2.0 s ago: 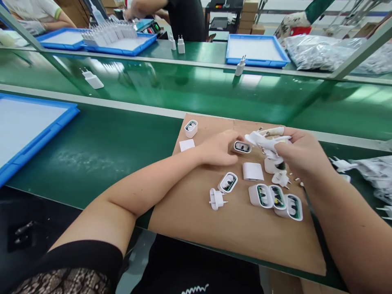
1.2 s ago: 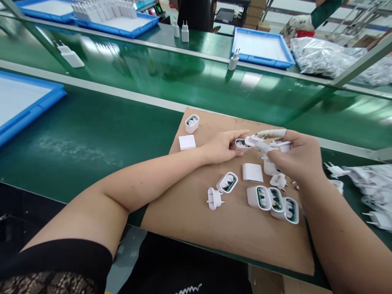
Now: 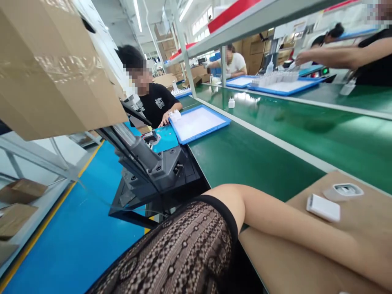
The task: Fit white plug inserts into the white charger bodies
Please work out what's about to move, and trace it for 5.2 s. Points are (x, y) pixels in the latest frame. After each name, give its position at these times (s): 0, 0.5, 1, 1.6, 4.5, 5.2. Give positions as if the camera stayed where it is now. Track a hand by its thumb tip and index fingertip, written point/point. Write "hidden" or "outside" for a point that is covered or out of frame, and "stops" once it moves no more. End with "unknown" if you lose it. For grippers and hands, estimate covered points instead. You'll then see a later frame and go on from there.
white charger body: outside outside outside outside (347, 147) (347, 147)
white charger body: (323, 207) (323, 207) (323, 207) (323, 207) (331, 210) outside

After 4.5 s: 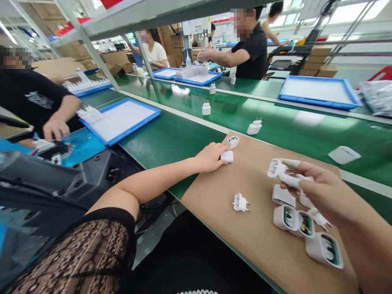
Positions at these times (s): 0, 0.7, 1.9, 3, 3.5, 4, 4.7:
white charger body: (227, 156) (251, 166) (244, 168) hidden hidden hidden (211, 101)
white charger body: (344, 154) (344, 154) (344, 154) (344, 154) (330, 155) (319, 156) (270, 171)
bunch of white plug inserts: (285, 174) (279, 176) (268, 179) hidden hidden hidden hidden
bunch of white plug inserts: hidden hidden hidden (361, 228) (350, 212) outside (366, 188)
left hand: (227, 164)/(229, 153) (255, 187)/(266, 164) (262, 185)/(266, 174) (256, 127)/(248, 110) unknown
right hand: (280, 178)/(274, 168) (280, 179)/(272, 165) (280, 186)/(277, 192) (358, 230)/(388, 205) (344, 219)/(356, 209) outside (369, 201)/(353, 186)

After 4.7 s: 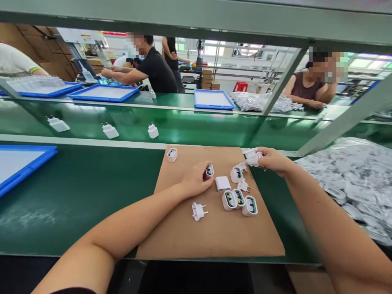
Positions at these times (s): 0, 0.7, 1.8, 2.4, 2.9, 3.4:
bunch of white plug inserts: (253, 157) (234, 163) (234, 164) (225, 167) (220, 168) (218, 168)
left hand: (211, 178)/(213, 165) (214, 160)/(210, 153) (215, 176)/(210, 156) (215, 176)/(215, 166) (215, 176)/(214, 162) (214, 175)/(210, 168)
right hand: (256, 164)/(249, 158) (228, 167)/(229, 161) (231, 172)/(227, 161) (227, 170)/(220, 163) (223, 170)/(223, 171) (224, 171)/(223, 170)

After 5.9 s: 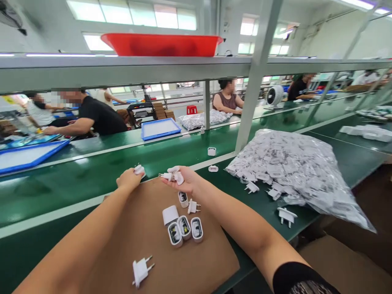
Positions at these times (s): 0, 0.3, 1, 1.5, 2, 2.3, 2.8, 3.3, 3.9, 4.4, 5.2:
white charger body: (139, 171) (6, 221) stops
white charger body: (112, 208) (112, 208) (139, 209) (142, 209) (146, 211) (146, 211) (147, 210) (148, 209) (146, 202) (121, 175) (103, 182)
white charger body: (212, 151) (212, 151) (212, 151) (212, 151) (212, 151) (212, 151) (212, 151) (212, 151) (212, 151) (212, 151) (161, 191)
bunch of white plug inserts: (173, 176) (177, 176) (171, 186) (170, 188) (170, 193) (157, 200) (159, 198) (158, 201) (158, 195) (165, 181) (162, 185)
left hand: (146, 172)/(141, 174) (113, 178)/(107, 172) (149, 211)/(147, 198) (151, 215)/(149, 203) (154, 216)/(152, 204) (157, 214)/(155, 205) (158, 213)/(156, 206) (159, 213)/(158, 199) (153, 202)/(154, 202) (127, 176)/(115, 172) (154, 198)/(155, 189)
right hand: (171, 171)/(169, 168) (171, 176)/(168, 173) (163, 198)/(170, 183) (171, 190)/(170, 189) (175, 194)/(167, 190) (158, 199)/(157, 203) (163, 199)/(156, 202) (161, 200)/(164, 203) (158, 198)/(153, 192) (158, 187)/(159, 181) (162, 192)/(154, 186)

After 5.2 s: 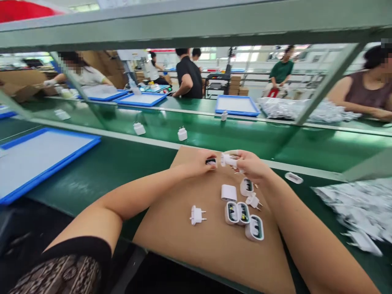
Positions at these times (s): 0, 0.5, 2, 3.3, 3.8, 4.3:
white charger body: (211, 163) (205, 169) (193, 170) (210, 136) (153, 131) (153, 131)
bunch of white plug inserts: (230, 161) (226, 162) (219, 171) hidden hidden hidden
left hand: (214, 167)/(216, 160) (215, 179)/(214, 171) (216, 181)/(216, 175) (205, 139)/(200, 140) (198, 138)/(189, 126) (192, 151)/(189, 144)
right hand: (228, 167)/(221, 158) (218, 166)/(218, 158) (224, 173)/(218, 175) (363, 254)/(391, 258) (351, 228)/(372, 220) (339, 213)/(371, 206)

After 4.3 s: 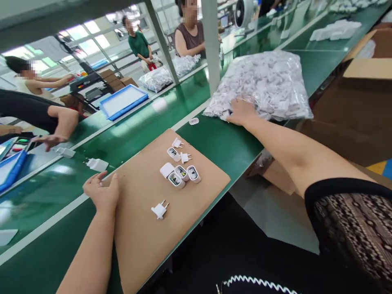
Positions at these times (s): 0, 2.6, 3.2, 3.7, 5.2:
bunch of white plug inserts: hidden (196, 120) (196, 130) (189, 132) (138, 162)
white plug insert: (178, 143) hidden (176, 131) hidden hidden
left hand: (117, 175)/(109, 173) (185, 147)/(179, 143) (175, 127)/(173, 127) (172, 150)/(174, 134) (116, 171)/(113, 166)
right hand: (225, 119)/(230, 105) (192, 118)/(189, 121) (188, 131)/(189, 129) (185, 135)/(185, 133) (128, 174)/(130, 167)

